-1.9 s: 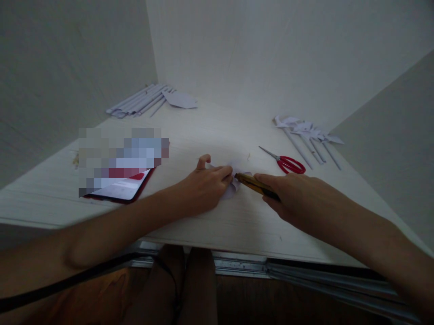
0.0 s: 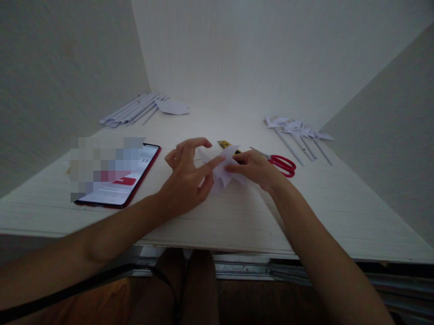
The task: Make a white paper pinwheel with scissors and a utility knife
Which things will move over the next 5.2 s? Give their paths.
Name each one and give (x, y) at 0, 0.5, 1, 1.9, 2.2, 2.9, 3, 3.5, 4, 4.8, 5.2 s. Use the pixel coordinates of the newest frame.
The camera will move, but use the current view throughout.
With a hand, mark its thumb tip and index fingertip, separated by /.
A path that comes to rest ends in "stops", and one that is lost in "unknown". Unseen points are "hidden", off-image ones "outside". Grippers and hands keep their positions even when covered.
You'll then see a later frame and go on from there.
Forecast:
white paper pinwheel head: (222, 167) (238, 153) (226, 136) (208, 113) (212, 116) (218, 125) (218, 125) (222, 126) (225, 131) (229, 134) (230, 134)
thin wooden toothpick: (200, 160) hidden hidden hidden (225, 121) (226, 129) (226, 129) (227, 133) hidden hidden hidden
left hand: (210, 174)/(224, 158) (238, 156)/(237, 154) (223, 137)/(221, 138) (207, 116)/(205, 117) (213, 121)/(212, 121) (221, 129)/(219, 132) (220, 129)/(220, 133) (220, 131)/(218, 133) (223, 136)/(218, 141) (226, 137)/(222, 145) (227, 137)/(222, 145)
right hand: (227, 168)/(226, 173) (237, 154)/(234, 156) (263, 134)/(253, 133) (211, 166)/(204, 170) (232, 126)/(229, 125) (229, 137)/(229, 140) (229, 138)/(229, 140) (231, 138)/(241, 115) (231, 145)/(233, 149) (230, 148)/(229, 151) (228, 147)/(228, 150)

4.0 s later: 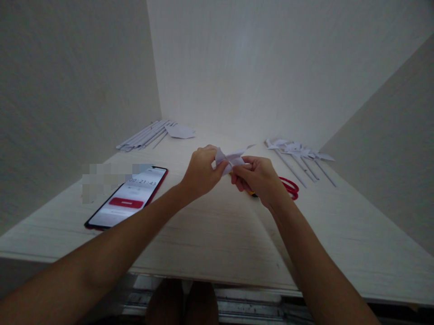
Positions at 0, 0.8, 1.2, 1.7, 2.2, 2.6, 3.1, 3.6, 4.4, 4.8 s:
white paper pinwheel head: (229, 160) (232, 162) (233, 162) (235, 162) (236, 166) (236, 167) (236, 166) (237, 166) (227, 155) (226, 155)
left hand: (227, 161)/(222, 166) (230, 163)/(226, 169) (230, 162)/(226, 169) (230, 165)/(228, 169) (232, 168)/(230, 171) (231, 169)/(230, 171) (232, 167)/(231, 170) (233, 167)/(232, 170) (226, 156)/(224, 158) (226, 157)/(224, 158)
right hand: (234, 171)/(237, 174) (234, 172)/(233, 176) (232, 171)/(232, 175) (233, 172)/(231, 176) (233, 172)/(233, 175) (232, 172)/(233, 175) (232, 170)/(233, 171) (233, 171)/(233, 171) (235, 162)/(242, 165) (240, 161)/(235, 160)

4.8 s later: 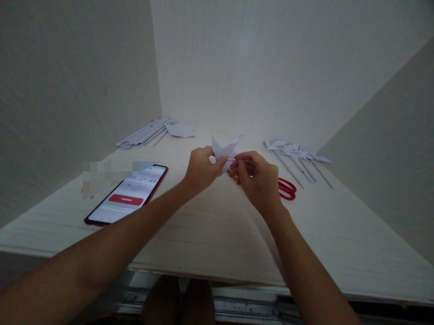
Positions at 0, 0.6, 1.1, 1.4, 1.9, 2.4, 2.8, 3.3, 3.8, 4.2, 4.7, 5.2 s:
white paper pinwheel head: (226, 154) (226, 158) (226, 156) (227, 155) (229, 155) (228, 156) (230, 157) stops
thin wooden toothpick: (232, 159) (234, 160) (237, 159) (239, 159) (240, 156) (241, 155) hidden hidden hidden hidden (244, 159) (243, 159)
left hand: (225, 157)/(223, 158) (227, 159)/(227, 160) (229, 157)/(229, 157) (230, 158)/(231, 156) (230, 158)/(229, 157) (229, 157)/(228, 159) (228, 159)/(227, 161) (231, 160)/(229, 161) (232, 162)/(231, 161) (232, 162)/(231, 161) (234, 161)/(233, 160) (236, 160)/(238, 162)
right hand: (239, 161)/(235, 160) (240, 163)/(236, 163) (243, 162)/(240, 163) (245, 161)/(242, 159) (248, 159)/(244, 158) (247, 160)/(246, 153) (256, 152)/(250, 149) (239, 159)/(237, 156) (240, 162)/(237, 156) (243, 160)/(238, 158) (247, 161)/(246, 157) (253, 163)/(241, 153)

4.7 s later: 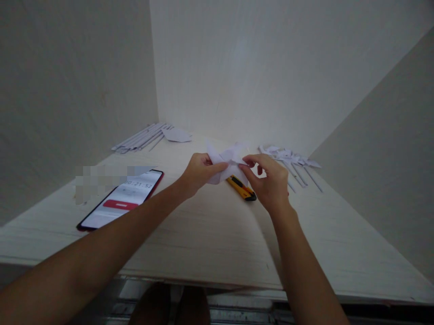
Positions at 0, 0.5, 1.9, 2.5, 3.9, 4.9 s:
right hand: (243, 166)/(241, 162) (248, 168)/(236, 158) (239, 164)/(237, 156) (236, 163)/(232, 163) (234, 166)/(232, 167) (233, 167)/(234, 170)

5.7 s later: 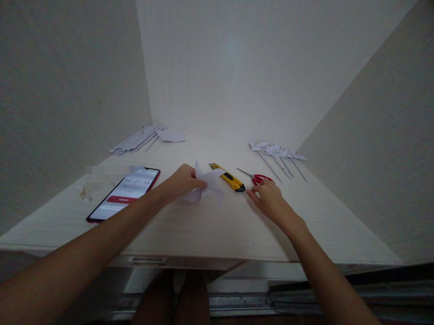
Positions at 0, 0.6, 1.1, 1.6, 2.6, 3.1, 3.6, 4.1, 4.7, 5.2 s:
yellow and black utility knife: (228, 178) (228, 178) (228, 178) (228, 178) (228, 178) (225, 175) (220, 197) (217, 198) (213, 197) (212, 198)
white paper pinwheel head: (207, 183) (208, 183) (211, 186) (211, 194) stops
thin wooden toothpick: (247, 192) hidden hidden hidden hidden (256, 200) stops
left hand: (207, 186)/(204, 187) (207, 185)/(206, 187) (212, 188)/(212, 186) (191, 203)/(207, 200) stops
right hand: (249, 190)/(250, 196) (221, 163)/(220, 158) (213, 186)/(215, 188) (213, 192)/(218, 194) (216, 187)/(222, 189) (222, 176)/(225, 171) (224, 198)/(229, 202) (221, 199)/(228, 203) (223, 199)/(224, 201) (223, 200)/(225, 201)

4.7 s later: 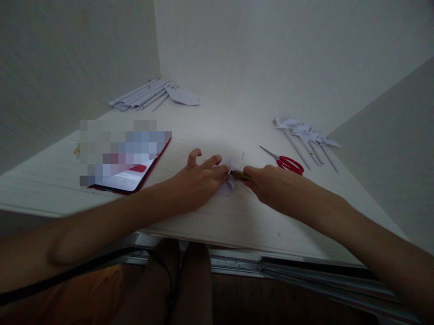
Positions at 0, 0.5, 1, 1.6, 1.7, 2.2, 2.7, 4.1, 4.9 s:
yellow and black utility knife: (244, 177) (242, 178) (246, 176) (244, 177) (244, 177) (240, 176) (245, 178) (254, 149) (259, 149)
right hand: (248, 180)/(247, 182) (248, 181)/(247, 182) (247, 179)/(252, 183) (246, 180)/(251, 185) (246, 180)/(251, 185) (249, 180)/(248, 183) (247, 180)/(250, 184) (246, 160)/(239, 167) (244, 164)/(242, 168)

